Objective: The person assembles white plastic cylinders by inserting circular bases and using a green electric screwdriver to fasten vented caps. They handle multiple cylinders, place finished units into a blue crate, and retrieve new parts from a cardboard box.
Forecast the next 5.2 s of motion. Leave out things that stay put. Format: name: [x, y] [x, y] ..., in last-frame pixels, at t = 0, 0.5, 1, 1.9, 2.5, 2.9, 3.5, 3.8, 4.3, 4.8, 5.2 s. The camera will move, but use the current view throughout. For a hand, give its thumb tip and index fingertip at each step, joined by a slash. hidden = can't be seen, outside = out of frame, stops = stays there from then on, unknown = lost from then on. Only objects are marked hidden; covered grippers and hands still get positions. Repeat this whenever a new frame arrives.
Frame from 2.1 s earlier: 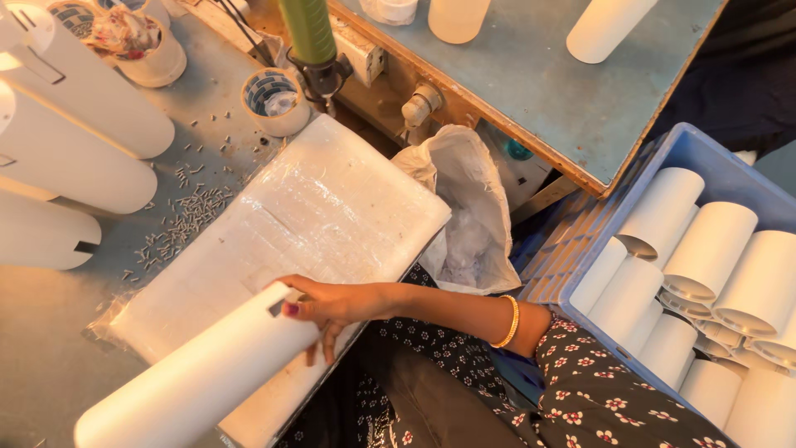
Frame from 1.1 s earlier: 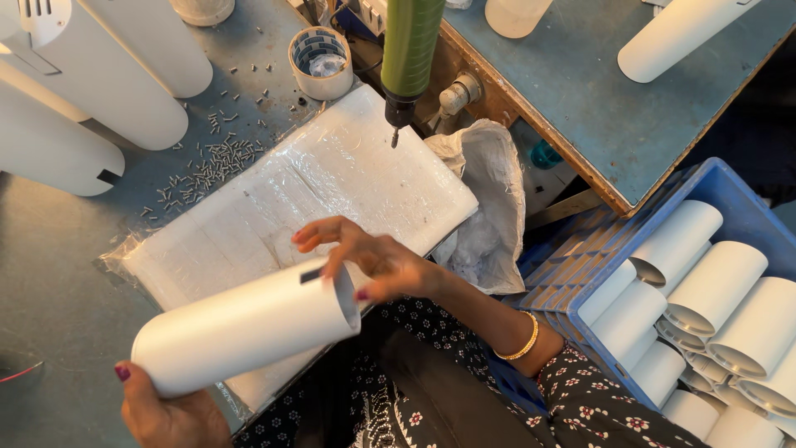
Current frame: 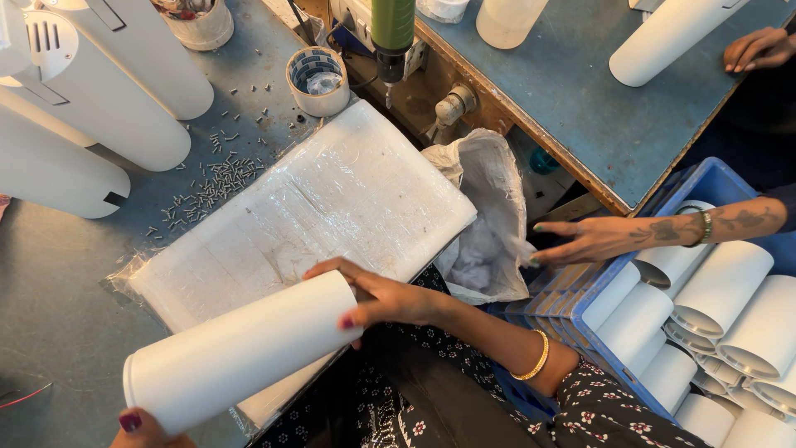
white notched plastic tube: [243, 351] [250, 357] [241, 358] [352, 371] [332, 286] [561, 176] outside [754, 426] [710, 412] [683, 412] [672, 413]
white plastic ring: [131, 388] [137, 390] [119, 388] [260, 358] [104, 347] [224, 317] [205, 405] [203, 406] [221, 412] [201, 424] [177, 434]
left hand: [122, 394]/[150, 368] [154, 377]/[176, 350] [144, 373]/[169, 344] [255, 363]/[266, 345] [28, 366]/[110, 393] [180, 309]/[205, 354] [150, 413]/outside [147, 414]/outside [170, 417]/outside [145, 425]/outside [124, 435]/outside
right hand: [346, 326]/[311, 279] [347, 279]/[317, 289] [360, 259]/[311, 293] [371, 344]/[317, 348] [381, 338]/[338, 236] [638, 201]/[542, 167] outside [764, 442]/outside [689, 422]/[741, 441] [666, 425]/[685, 441] [670, 436]/[696, 445]

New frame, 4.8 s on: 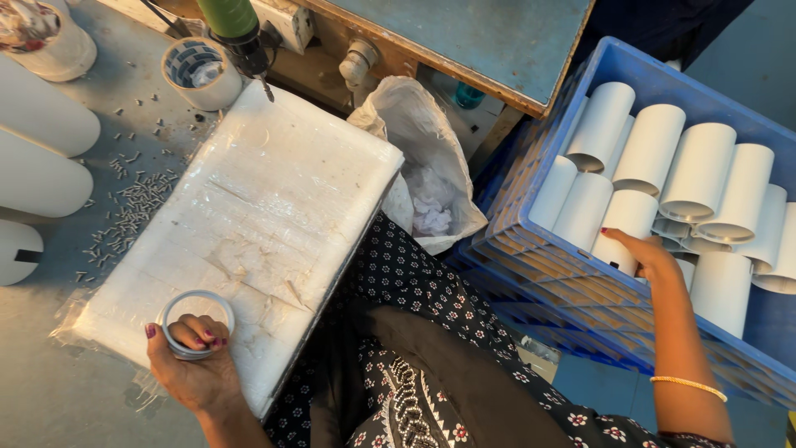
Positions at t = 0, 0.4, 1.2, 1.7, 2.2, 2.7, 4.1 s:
white notched plastic tube: [626, 230] [601, 244] hidden hidden hidden hidden [665, 152]
white plastic ring: [197, 324] [178, 336] [65, 365] hidden hidden hidden hidden
white cylindrical lamp housing: [40, 177] [40, 177] [40, 177] [40, 177] [40, 177] [22, 134] [292, 232]
white vented cap with track adapter: outside outside outside outside outside outside [295, 139]
left hand: [145, 333]/[197, 351] [129, 346]/[172, 358] [58, 371]/[86, 344] unknown
right hand: [604, 231]/[626, 244] [608, 237]/[630, 237] [190, 219]/[182, 218] [173, 221]/[167, 221] [198, 215]/[191, 217] [230, 203]/[220, 205] [327, 265]/[295, 173]

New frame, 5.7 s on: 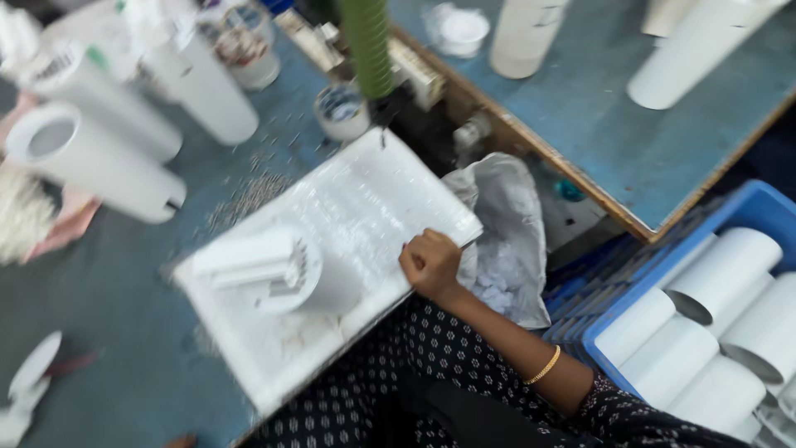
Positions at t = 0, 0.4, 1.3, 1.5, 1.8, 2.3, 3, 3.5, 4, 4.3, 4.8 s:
white cylindrical lamp housing: [321, 279] [321, 279] [321, 279] [321, 279] [321, 279] [321, 279] [271, 323] [240, 321] [221, 338] [218, 367] [268, 339]
white vented cap with track adapter: [267, 268] [267, 268] [267, 268] [267, 268] [267, 268] [267, 268] [274, 246] [245, 245] [237, 276] [215, 302] [226, 274]
left hand: [201, 436]/[195, 424] outside/[194, 434] [465, 414]/[473, 391] [450, 421]/[446, 405] [357, 413]/[345, 380] [389, 380]/[328, 316] [357, 306]/[301, 217] [309, 272]/[259, 217] [303, 307]/[225, 253] [254, 339]/[215, 274] [252, 319]/[192, 249]
right hand: [405, 245]/[415, 261] [418, 237]/[435, 255] [440, 206]/[454, 225] [435, 207]/[451, 225] [424, 213]/[433, 229] [433, 207]/[438, 220] [315, 272]/[266, 213] [311, 259]/[272, 204] [298, 265]/[236, 208] [225, 264]/[195, 219] [251, 234]/[215, 158]

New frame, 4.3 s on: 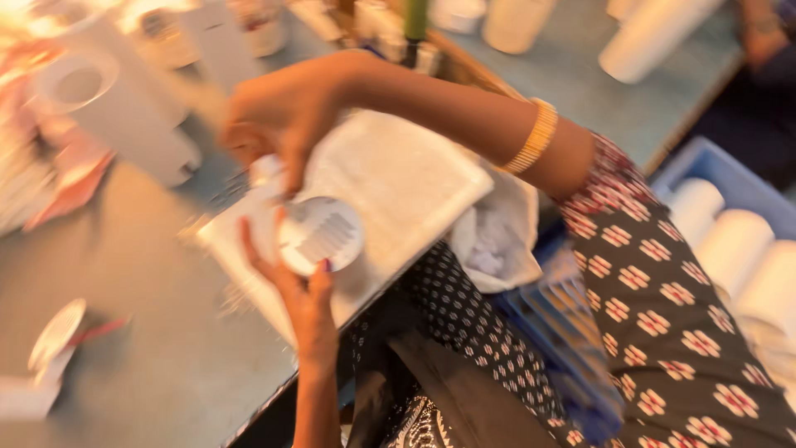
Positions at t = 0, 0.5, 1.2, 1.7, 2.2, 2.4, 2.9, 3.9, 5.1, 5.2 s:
white cylindrical lamp housing: [333, 255] [340, 248] [344, 245] [361, 230] [371, 214] [369, 211] [351, 229] [386, 188] stops
white vented cap with track adapter: [305, 221] [306, 208] [313, 199] [334, 181] [339, 162] [337, 160] [322, 175] [359, 129] stops
green electric screwdriver: [415, 25] [415, 25] [394, 38] [399, 67] [367, 21] [367, 27] [305, 86] [396, 6] outside outside
left hand: [326, 258]/[280, 213] [315, 249]/[251, 196] [311, 247]/[257, 193] [341, 221]/[277, 173] [355, 200]/[288, 153] [354, 199]/[287, 154] [320, 229]/[263, 181] [372, 175]/[308, 134] [380, 170]/[319, 131] [378, 170]/[317, 132]
right hand: [294, 201]/[267, 165] [312, 178]/[281, 113] outside/[437, 0] outside/[397, 29] outside outside/[372, 5] [247, 7]/[268, 74] outside outside outside

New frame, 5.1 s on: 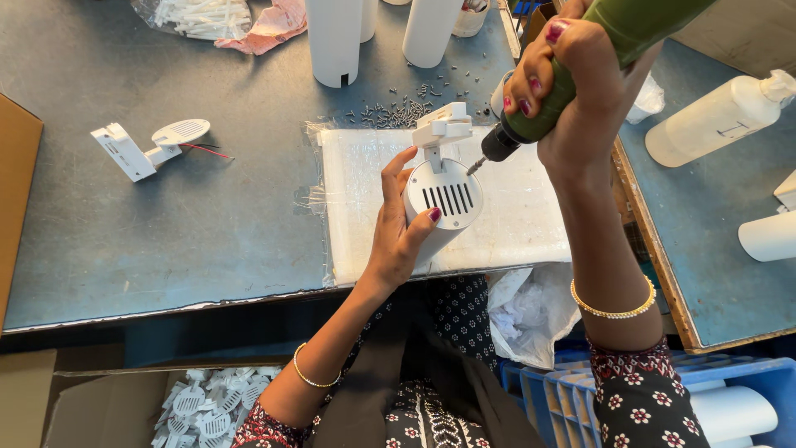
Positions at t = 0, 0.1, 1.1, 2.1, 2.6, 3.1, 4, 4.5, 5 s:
white cylindrical lamp housing: [438, 234] [435, 233] [435, 229] [439, 227] [443, 222] [448, 219] [449, 194] [449, 196] [444, 204]
white vented cap with track adapter: [442, 177] [439, 176] [441, 166] [446, 160] [450, 173] [453, 173] [472, 142] [471, 142] [464, 143]
green electric screwdriver: [578, 62] [570, 61] [603, 76] [593, 72] [508, 39] [506, 26] outside [501, 16] [587, 37]
left hand: [434, 215]/[407, 148] [432, 214]/[405, 148] [433, 202]/[407, 139] [438, 199]/[412, 133] [442, 198]/[415, 134] [442, 199]/[419, 133] [451, 53]/[472, 50] [478, 48]/[498, 59] [481, 67]/[481, 88]
right hand: [566, 30]/[564, 37] [560, 19]/[557, 33] [562, 77]/[560, 80] [559, 63]/[554, 75] outside [486, 2]/[484, 16] outside outside outside

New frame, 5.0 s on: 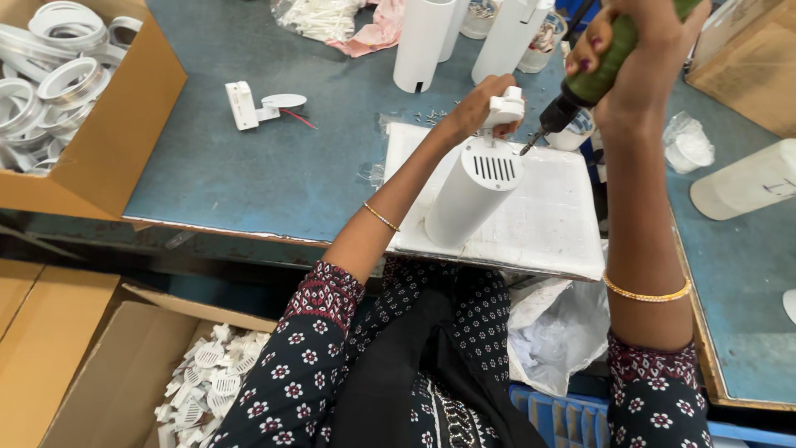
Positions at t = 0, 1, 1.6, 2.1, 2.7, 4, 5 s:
white vented cap with track adapter: [495, 149] [486, 156] [488, 156] [490, 157] [493, 159] [495, 171] [495, 154]
green electric screwdriver: [607, 60] [597, 59] [619, 67] [628, 72] [622, 72] [575, 57] [577, 69]
left hand: [520, 85]/[517, 104] [503, 90]/[502, 120] [505, 95]/[502, 112] [508, 97]/[505, 113] [509, 96]/[507, 121] [509, 91]/[512, 124] [503, 100]/[511, 127]
right hand: outside/[630, 4] [593, 17]/[592, 26] [587, 57]/[590, 61] [599, 70]/[597, 76] [595, 82]/[593, 87] [562, 31]/[564, 26] [592, 8]/[585, 16]

